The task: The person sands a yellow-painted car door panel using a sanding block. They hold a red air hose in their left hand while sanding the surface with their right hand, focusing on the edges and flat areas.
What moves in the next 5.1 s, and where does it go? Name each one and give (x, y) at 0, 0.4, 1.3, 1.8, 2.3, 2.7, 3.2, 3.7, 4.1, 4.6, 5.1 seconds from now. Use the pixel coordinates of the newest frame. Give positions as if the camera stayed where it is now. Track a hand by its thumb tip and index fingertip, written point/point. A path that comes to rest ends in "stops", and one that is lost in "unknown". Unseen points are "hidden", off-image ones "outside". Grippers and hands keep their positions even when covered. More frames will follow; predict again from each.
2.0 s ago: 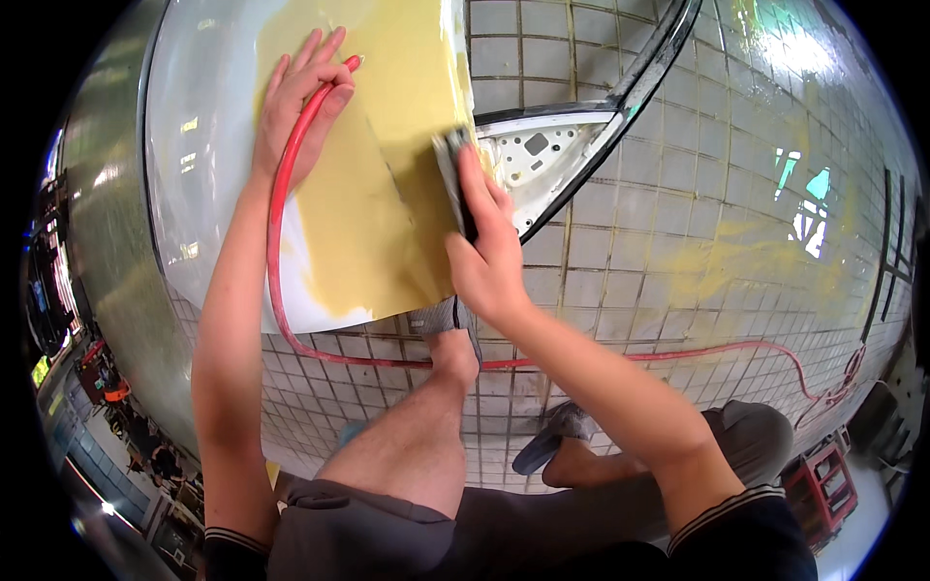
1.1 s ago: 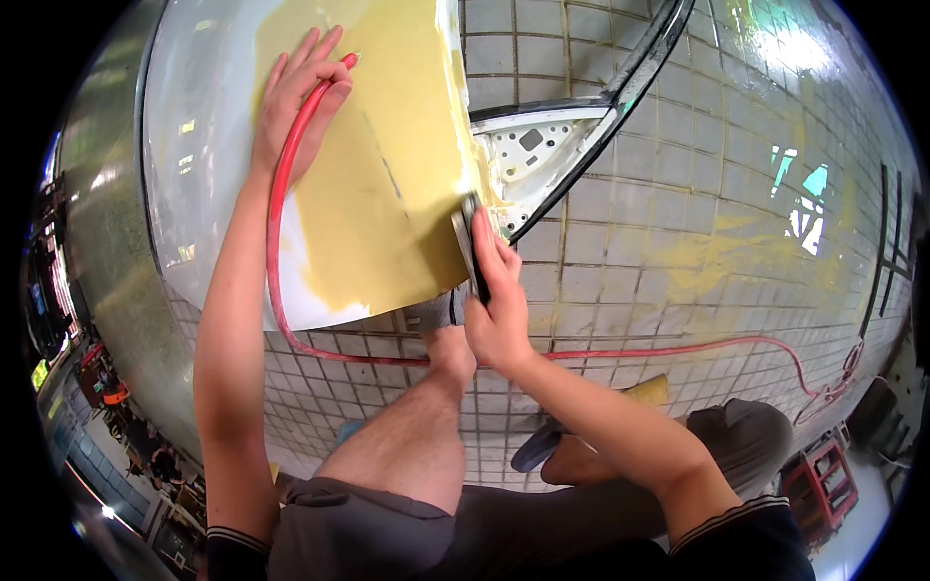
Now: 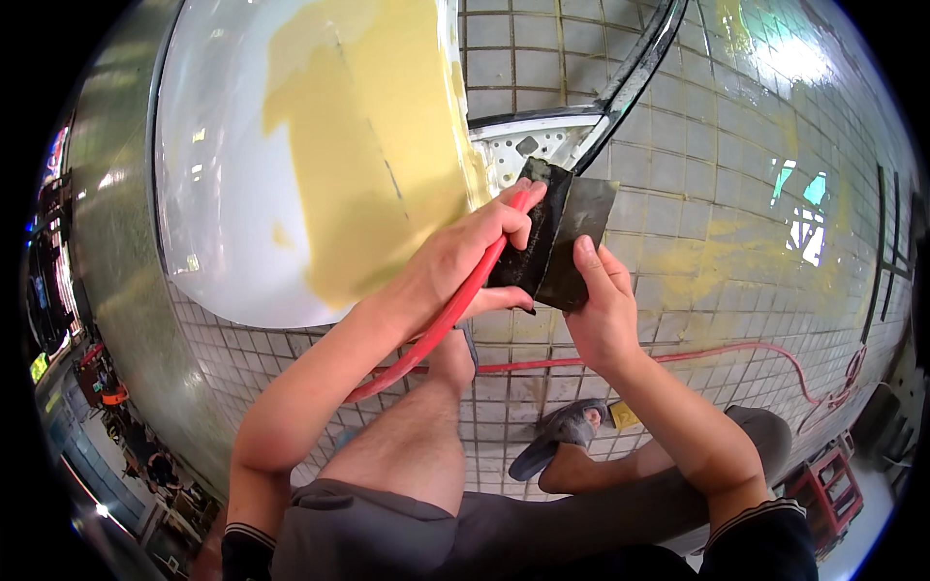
red hose: (443, 322) (396, 304) (356, 255) (349, 280) (373, 305) (387, 315) (371, 316) (368, 311) (399, 339) (320, 325) (344, 302)
dark gray flat sanding block: (581, 240) (574, 223) (679, 424) (651, 419) (759, 360) (594, 204) (516, 196) (496, 219) (493, 220) (529, 244) (462, 247)
yellow-backed black sandpaper sheet: (535, 232) (508, 186) (693, 386) (699, 369) stops
yellow-backed black sandpaper sheet: (625, 414) (625, 414) (625, 414) (625, 414) (727, 352) (521, 231) (438, 195) (434, 212) (493, 205) (538, 235) (457, 242)
left hand: (526, 298)/(507, 242) (506, 241)/(471, 199) (426, 199)/(418, 191) (434, 209)/(424, 203) (459, 270)/(443, 247) (499, 297)/(453, 221) (443, 231)/(407, 201) (453, 229)/(420, 192) (471, 264)/(455, 228) (401, 274)/(409, 220) (407, 269)/(413, 225)
right hand: (585, 240)/(560, 242) (589, 220)/(565, 216) (682, 428)/(689, 414) (651, 429)/(656, 408) (757, 371)/(752, 349) (613, 214)/(597, 188) (492, 208)/(508, 185) (486, 235)/(497, 177) (445, 245)/(498, 192) (525, 260)/(545, 221) (471, 298)/(479, 234)

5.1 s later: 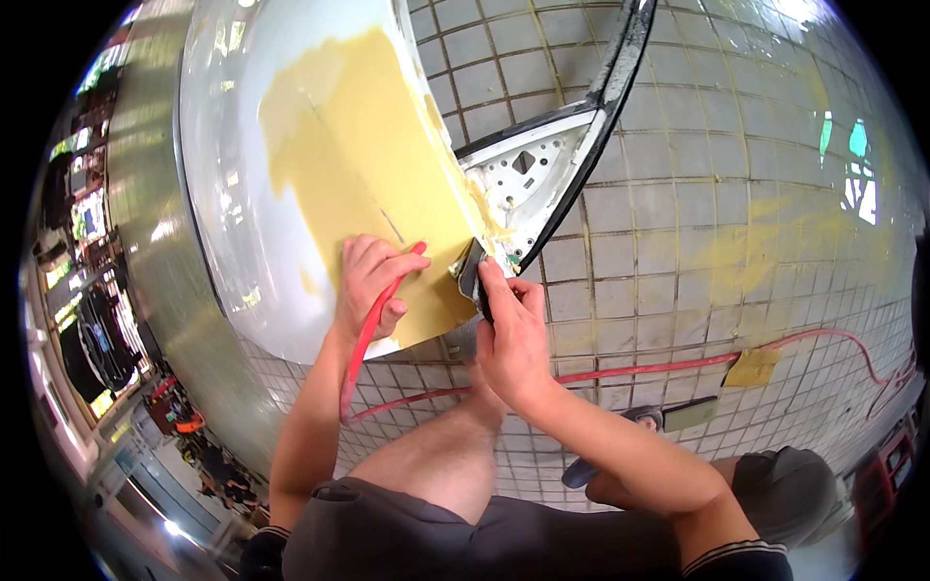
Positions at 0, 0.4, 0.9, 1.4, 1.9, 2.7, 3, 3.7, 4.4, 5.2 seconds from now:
red hose: (360, 346) (362, 342) (365, 338) (367, 342) (367, 346) (323, 289) (323, 284) (333, 291) (313, 288) (322, 292)
dark gray flat sanding block: (474, 276) (467, 286) (460, 245) (448, 203) (455, 225) (484, 143) (486, 136) (472, 59) (469, 150) (437, 132)
yellow-backed black sandpaper sheet: (468, 272) (462, 285) (455, 241) (442, 198) (446, 220) (482, 130) (481, 124) (465, 47) (449, 143) (417, 131)
left hand: (409, 312)/(422, 263) (411, 309)/(422, 261) (418, 302)/(424, 258) (427, 286)/(423, 256) (421, 279)/(421, 256) (376, 188)/(380, 170) (379, 189)/(382, 167) (391, 185)/(391, 161) (361, 172)/(360, 153) (356, 167)/(356, 150)
right hand: (492, 323)/(487, 262) (478, 318)/(468, 253) (463, 276)/(468, 210) (454, 249)/(458, 180) (456, 253)/(453, 185) (482, 153)/(509, 134) (455, 143)/(514, 109) (435, 63)/(488, 51) (453, 175)/(447, 122) (422, 159)/(417, 98)

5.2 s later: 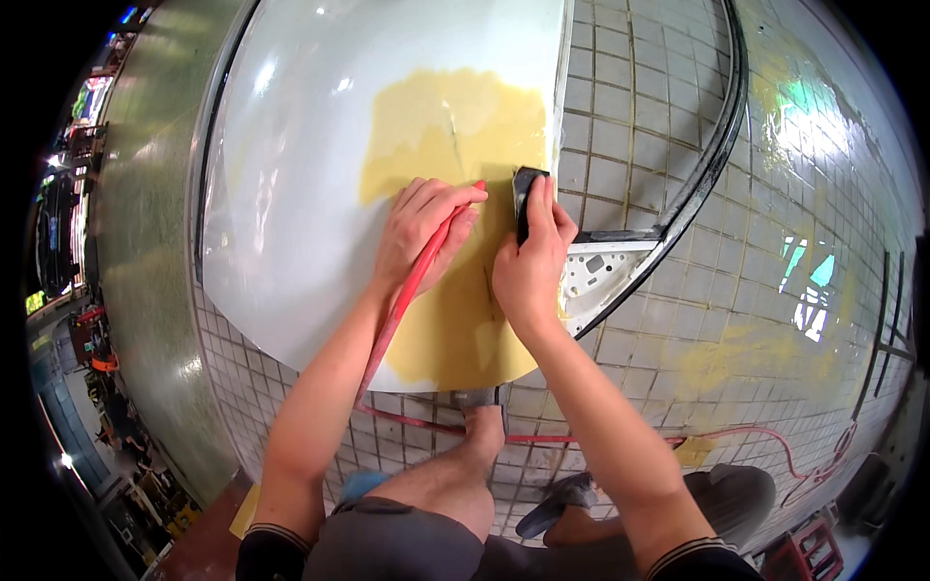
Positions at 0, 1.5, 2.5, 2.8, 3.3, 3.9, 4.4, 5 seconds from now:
red hose: (392, 320) (397, 319) (414, 329) (438, 363) (446, 397) (394, 377) (386, 388) (372, 404)
dark gray flat sanding block: (527, 200) (553, 195) (713, 362) (738, 413) (722, 426) (772, 408) stops
yellow-backed black sandpaper sheet: (523, 198) (539, 186) (639, 328) (717, 406) (698, 419) (719, 422) (727, 399) (734, 390)
left hand: (473, 212)/(479, 197) (483, 214)/(488, 195) (506, 250)/(536, 237) (513, 315)/(542, 305) (507, 360)/(525, 353) (478, 328)/(483, 311) (470, 313)/(484, 295) (479, 325)/(495, 313)
right hand: (519, 226)/(541, 171) (544, 226)/(550, 175) (655, 359)/(645, 326) (725, 410)/(724, 404) (686, 441)/(703, 416) (728, 431)/(728, 426) (730, 400)/(730, 395) (751, 395)/(757, 388)

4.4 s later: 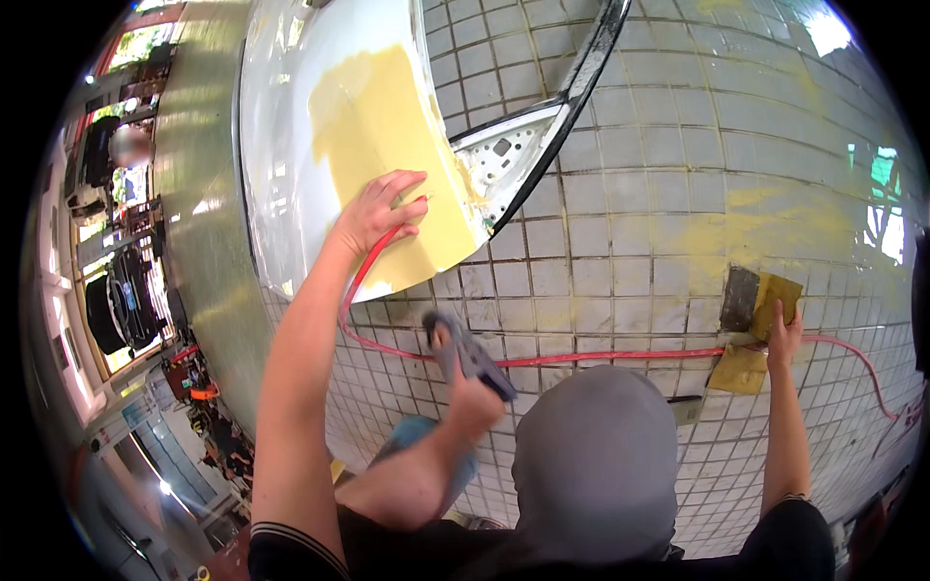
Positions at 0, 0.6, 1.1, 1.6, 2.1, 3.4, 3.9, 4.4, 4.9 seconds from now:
red hose: (350, 293) (339, 307) (327, 274) (328, 263) (330, 250) (326, 241) stops
yellow-backed black sandpaper sheet: (777, 304) (781, 290) (768, 252) (519, 247) (452, 239) (407, 112) (411, 79) (404, 117) (441, 187)
left hand: (416, 225)/(419, 206) (420, 231)/(424, 215) (395, 210)/(402, 193) (391, 226)/(398, 208) (379, 226)/(381, 208) (371, 157)/(373, 141) (375, 167)/(380, 142) (366, 161)/(375, 144) (368, 164)/(378, 146)
right hand: (779, 303)/(781, 299) (803, 292)/(809, 284) (783, 271)/(789, 227) (503, 270)/(543, 221) (460, 261)/(467, 218) (414, 133)/(420, 94) (412, 99)/(421, 62) (414, 139)/(424, 95) (447, 218)/(458, 164)

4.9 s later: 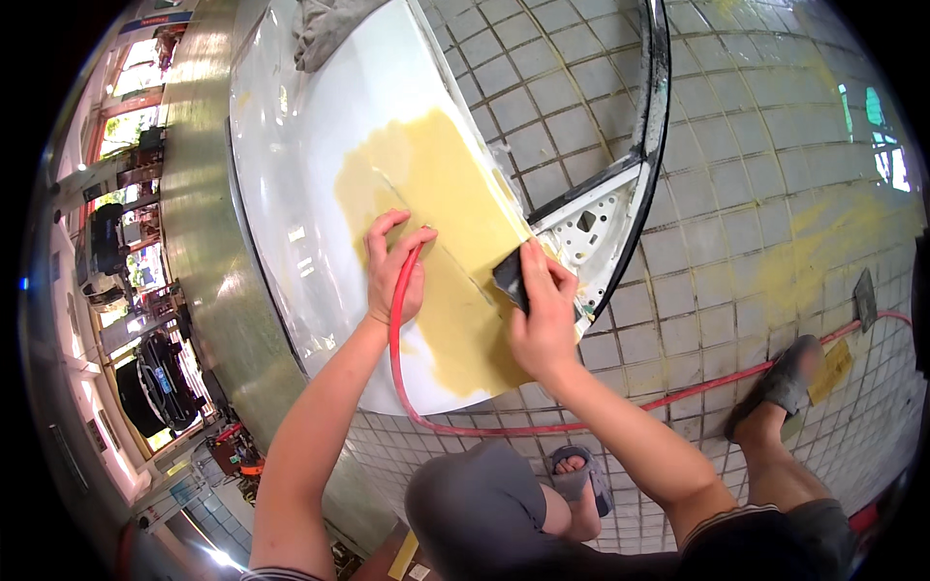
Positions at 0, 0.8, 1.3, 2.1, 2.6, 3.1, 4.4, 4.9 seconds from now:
red hose: (394, 352) (399, 359) (406, 362) (404, 372) (406, 366) (408, 377) stops
yellow-backed black sandpaper sheet: (513, 277) (524, 282) (504, 273) (536, 321) (560, 341) (623, 346) (589, 347) (573, 338)
left hand: (418, 261)/(425, 237) (436, 268)/(442, 236) (448, 272)/(450, 238) (451, 270)/(453, 236) (458, 284)/(460, 244) (455, 345)/(477, 314) (461, 334)/(481, 303) (463, 333)/(483, 302)
right hand: (527, 310)/(528, 249) (529, 315)/(529, 252) (517, 304)/(522, 245) (544, 340)/(543, 288) (572, 366)/(562, 315) (630, 344)/(633, 331) (583, 352)/(587, 329) (576, 347)/(572, 320)

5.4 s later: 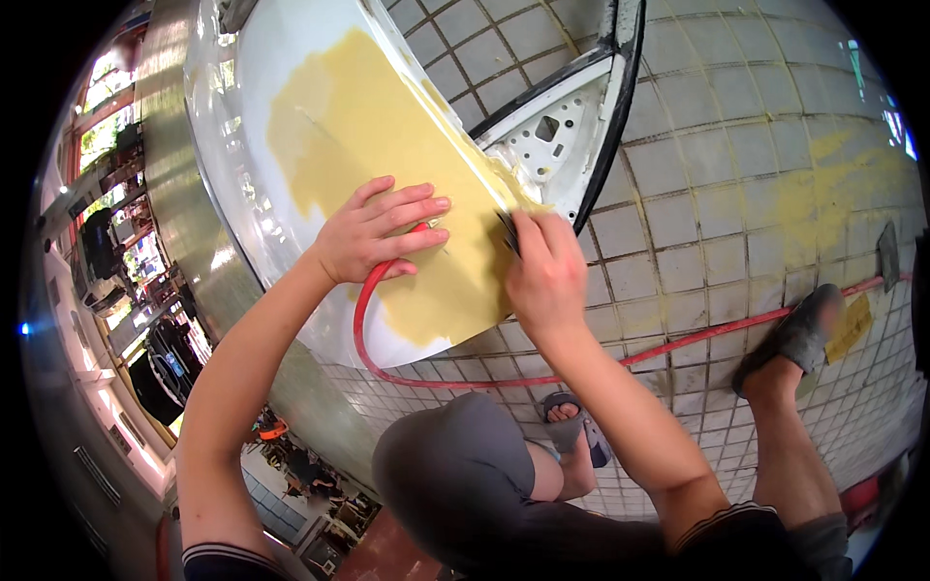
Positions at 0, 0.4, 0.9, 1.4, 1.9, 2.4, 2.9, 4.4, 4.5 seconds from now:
yellow-backed black sandpaper sheet: (510, 232) (504, 224) (551, 279) (522, 281) (520, 278) (536, 276) (499, 238) (516, 233) (546, 273)
right hand: (522, 248)/(520, 213) (518, 242)/(513, 210) (561, 299)/(543, 257) (540, 297)/(539, 249) (535, 294)/(533, 245) (548, 278)/(540, 249) (518, 254)/(509, 207) (534, 237)/(524, 215) (547, 263)/(542, 241)

